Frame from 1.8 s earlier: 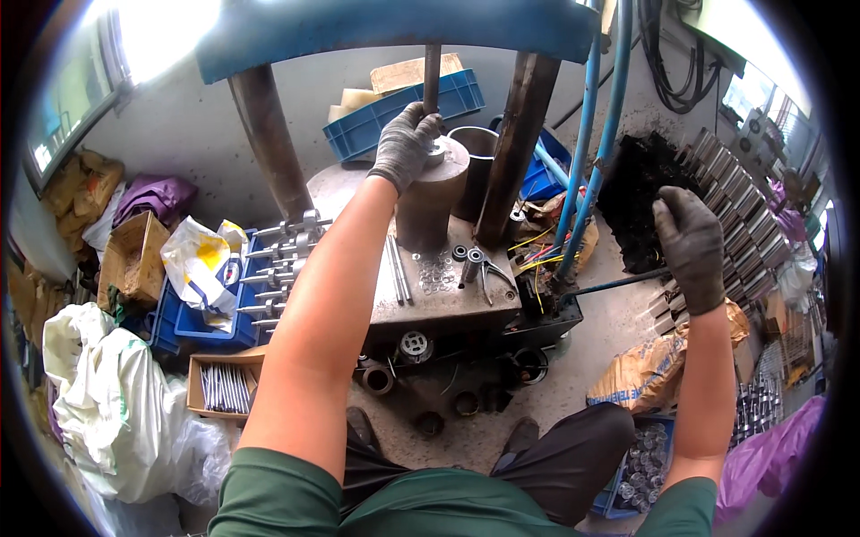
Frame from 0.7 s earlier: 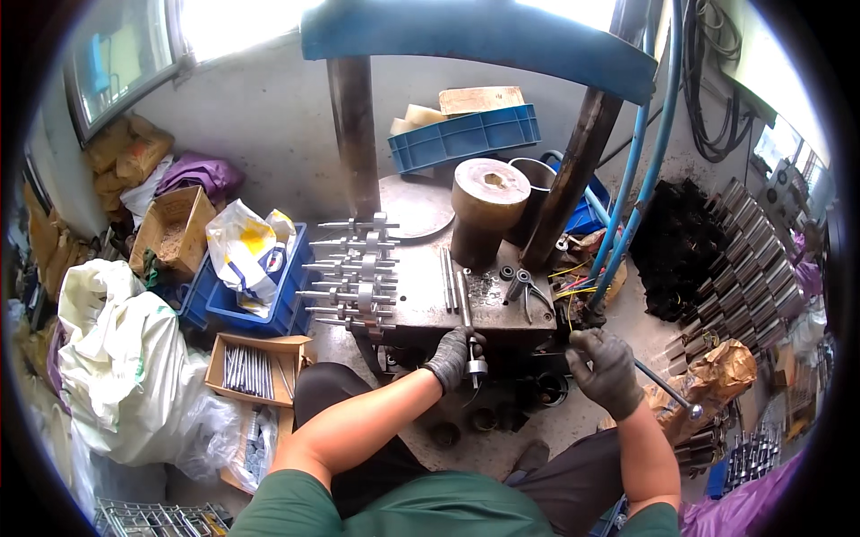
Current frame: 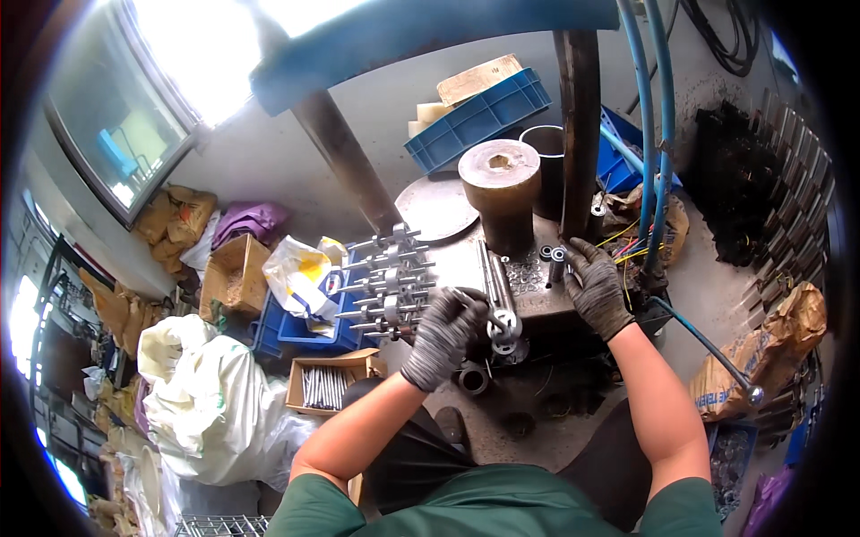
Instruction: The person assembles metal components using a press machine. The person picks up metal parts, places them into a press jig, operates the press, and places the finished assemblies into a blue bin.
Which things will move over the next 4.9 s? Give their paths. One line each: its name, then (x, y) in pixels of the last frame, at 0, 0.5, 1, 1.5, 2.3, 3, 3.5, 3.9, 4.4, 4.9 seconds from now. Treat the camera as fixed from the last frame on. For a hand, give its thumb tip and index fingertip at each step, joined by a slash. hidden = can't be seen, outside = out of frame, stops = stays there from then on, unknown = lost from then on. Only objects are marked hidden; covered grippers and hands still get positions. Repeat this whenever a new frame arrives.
assembled rotor on shaft: (497, 322) (370, 236) (383, 243) (383, 243) (383, 243) (383, 243) (383, 243) (383, 243) (383, 243) hidden
thin steel shaft: (484, 273) (484, 273) (484, 273) (479, 297) (553, 348) (546, 350) (537, 334) (467, 305) (512, 346) (529, 348)
small ball bearing: hidden (555, 255) (564, 266) (575, 280) (561, 311) (551, 326) (533, 341) (464, 299) (509, 335) (528, 340)
round slotted metal rotor: (508, 349) (508, 349) (508, 349) (508, 349) (508, 349) (508, 349) (508, 349) (522, 333) (543, 307) (566, 276)
left hand: (483, 306)/(481, 302) (353, 221)/(361, 216) (478, 310)/(475, 292) (477, 323)/(468, 315) (547, 386)/(558, 377) (544, 378)/(549, 370) (532, 369)/(540, 358) (483, 327)/(489, 312) (520, 355)/(527, 351) (542, 356)/(544, 357)
right hand: (572, 275)/(568, 252) (559, 271)/(558, 254) (565, 260)/(565, 247) (583, 288)/(576, 278) (564, 319)/(560, 300) (553, 317)/(542, 317) (531, 335)/(519, 330) (524, 342)/(519, 344) (533, 416)/(530, 401) (573, 285)/(574, 274)

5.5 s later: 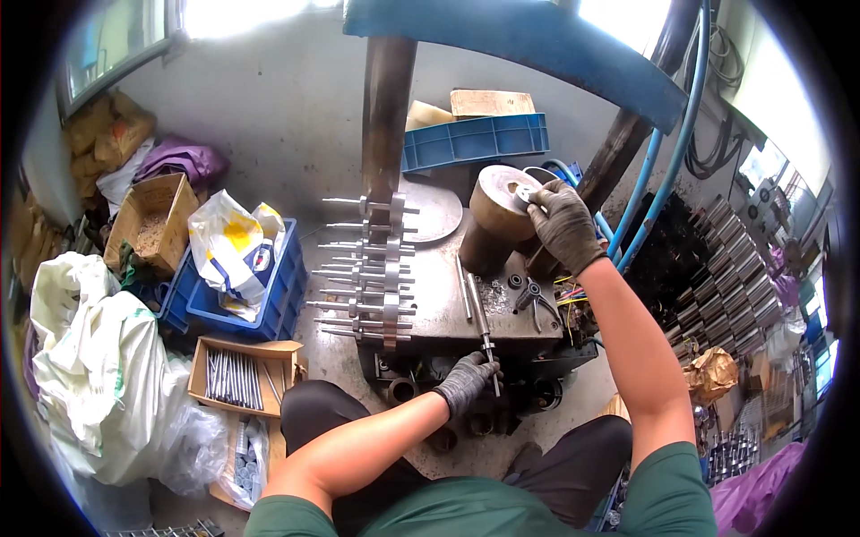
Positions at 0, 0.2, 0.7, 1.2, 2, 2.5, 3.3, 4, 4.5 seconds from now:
steel sleeve tube: (477, 305) (476, 305) (490, 282) (417, 110) (473, 85) (508, 89) (519, 96) (525, 103) (526, 101)
blue press lever with ball knob: (645, 373) (645, 373) (645, 373) (656, 348) (654, 327) (655, 346) (622, 388) stops
thin steel shaft: (490, 362) (490, 361) (483, 351) (502, 172) (495, 168) (503, 162) (516, 152) stops
small ball bearing: (488, 346) (488, 346) (484, 338) (486, 156) hidden hidden (518, 139) stops
left hand: (500, 363)/(498, 362) (500, 364)/(498, 363) (489, 360)/(488, 349) (494, 154)/(484, 142) (498, 138)/(498, 126) (518, 149)/(517, 137) (524, 161)/(520, 161) (531, 162)/(524, 163) (532, 160)/(526, 158)
right hand: (536, 208)/(533, 198) (531, 189)/(529, 180) (652, 350)/(650, 342) (691, 329)/(704, 305) (684, 277)/(690, 267) (686, 330)/(697, 312) (628, 451)/(633, 444) (630, 446)/(636, 444) (637, 446)/(637, 439)

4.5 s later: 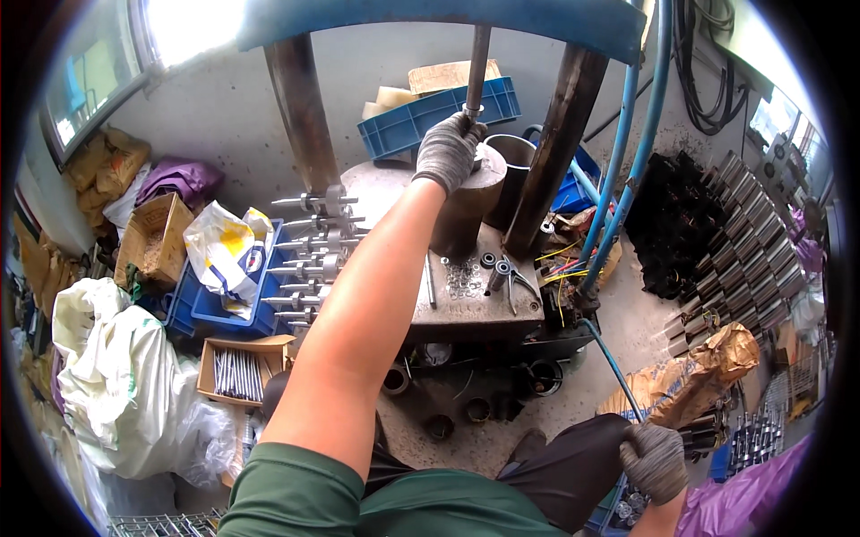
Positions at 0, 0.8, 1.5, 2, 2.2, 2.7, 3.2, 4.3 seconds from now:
steel sleeve tube: (477, 67) (478, 69) (475, 74) (473, 83) (475, 82) (476, 87) (473, 89) (454, 283)
blue press lever with ball knob: (615, 372) (640, 324) (610, 375) (616, 366) (617, 371) (619, 371) (633, 341) (636, 363)
thin steel shaft: (470, 122) (470, 136) (467, 140) (468, 141) hidden hidden hidden (464, 379)
round slotted metal rotor: (474, 161) (474, 161) (474, 161) (474, 161) (474, 161) (474, 161) (474, 161) (467, 382)
left hand: (483, 128)/(480, 127) (460, 109)/(462, 111) (470, 112)/(477, 113) (468, 120)/(474, 119) (468, 120)/(476, 119) (468, 124)/(476, 123) (475, 127)/(478, 123) (458, 323)/(473, 341)
right hand: (625, 447)/(628, 438) (691, 292)/(698, 262) (607, 455)/(618, 457) (630, 433)/(634, 422) (625, 452)/(626, 441) (626, 448)/(629, 437) (687, 334)/(691, 321) (609, 438)/(626, 412)

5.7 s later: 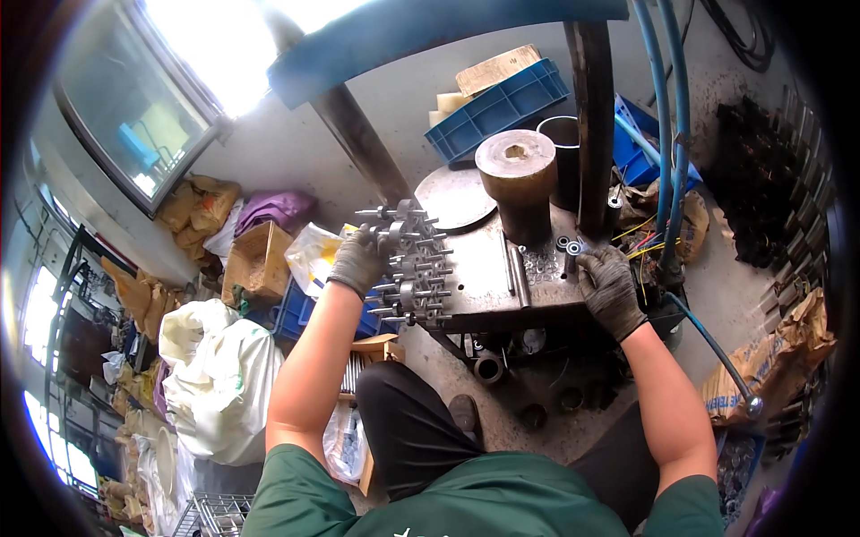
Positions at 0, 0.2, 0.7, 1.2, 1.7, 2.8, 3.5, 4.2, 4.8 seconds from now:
thin steel shaft: (386, 235) (408, 234) (399, 232) (399, 232) (399, 232) hidden hidden hidden hidden
thin steel shaft: (508, 263) (508, 263) (508, 263) (515, 285) (550, 329) (564, 328) (594, 263) (748, 448) hidden
small ball bearing: (574, 248) (583, 248) (584, 253) (586, 258) (587, 293) (572, 315) hidden hidden hidden
left hand: (386, 246)/(393, 241) (384, 237)/(391, 235) (515, 305)/(514, 277) (518, 315)/(515, 306) (557, 355)/(570, 350) (560, 365)/(570, 354) (503, 279)/(506, 263) (496, 259)/(483, 248) (478, 265)/(476, 252)
right hand: (586, 276)/(582, 263) (588, 270)/(584, 251) (579, 260)/(581, 245) (591, 268)/(589, 255) (593, 301)/(588, 285) (568, 313)/(558, 309) (580, 290)/(583, 282) (739, 454)/(743, 450) (736, 469)/(739, 466)

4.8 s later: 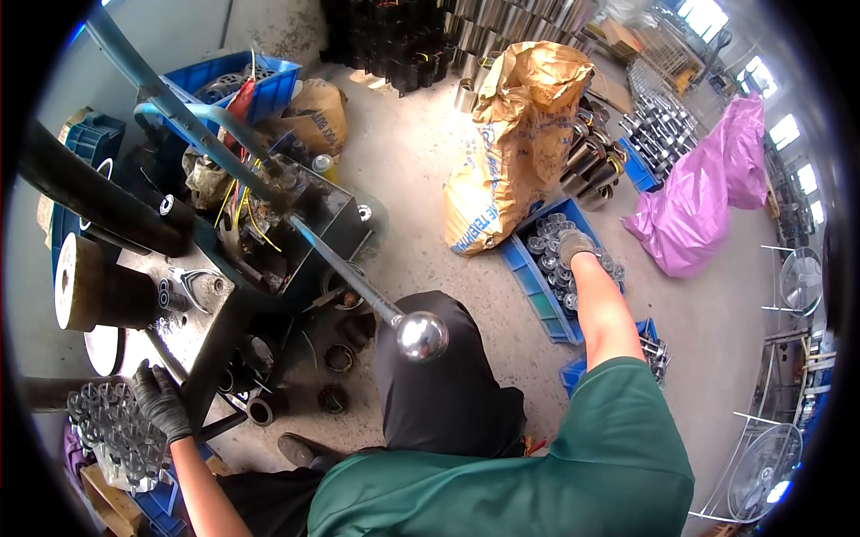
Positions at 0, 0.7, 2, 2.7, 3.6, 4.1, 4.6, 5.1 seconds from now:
steel sleeve tube: (167, 353) (167, 353) (167, 353) (167, 353) (173, 345) (173, 348) (170, 345) (176, 336)
blue press lever with ball knob: (349, 275) (349, 275) (349, 275) (349, 275) (349, 275) (349, 275) (349, 275) (318, 253)
small ball bearing: hidden hidden hidden hidden (241, 366) (245, 367) (219, 356) (216, 355)
round slotted metal rotor: hidden hidden (573, 255) (421, 362) (69, 270) (71, 244) (67, 272) (67, 272)
left hand: (154, 371)/(145, 362) (151, 374)/(143, 364) (164, 373)/(153, 366) (273, 400)/(266, 378) (265, 372)/(266, 369) (268, 374)/(275, 371) (241, 357)/(247, 356) (239, 366)/(236, 355)
right hand: (561, 245)/(561, 239) (566, 239)/(564, 235) (551, 244)/(570, 249) (459, 384)/(409, 325) (71, 286)/(66, 238) (73, 258)/(74, 218) (158, 298)/(131, 272) (378, 289)/(349, 259)

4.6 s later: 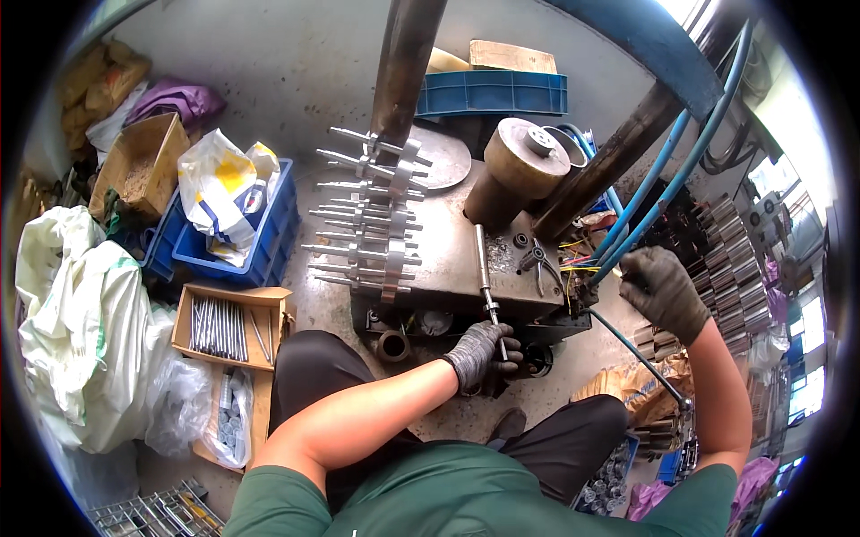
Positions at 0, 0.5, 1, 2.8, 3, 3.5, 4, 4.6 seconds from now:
steel sleeve tube: (481, 258) (472, 255) (455, 139) (543, 60) stops
blue press lever with ball knob: (637, 353) (647, 352) (696, 306) (633, 361) (631, 361) (640, 350) (670, 319) (631, 359)
thin steel shaft: (496, 326) (478, 320) hidden (541, 106) stops
small ball bearing: (490, 306) (478, 299) hidden (545, 97) stops
left hand: (510, 327)/(510, 331) (486, 324)/(485, 316) (521, 203)/(518, 166) (548, 120)/(542, 113) stops
right hand: (627, 291)/(630, 265) (663, 385)/(671, 369) (702, 241)/(714, 226) (621, 425)/(627, 426) (622, 425)/(627, 424) (643, 405)/(648, 391) (701, 293)/(707, 273) (626, 425)/(628, 418)

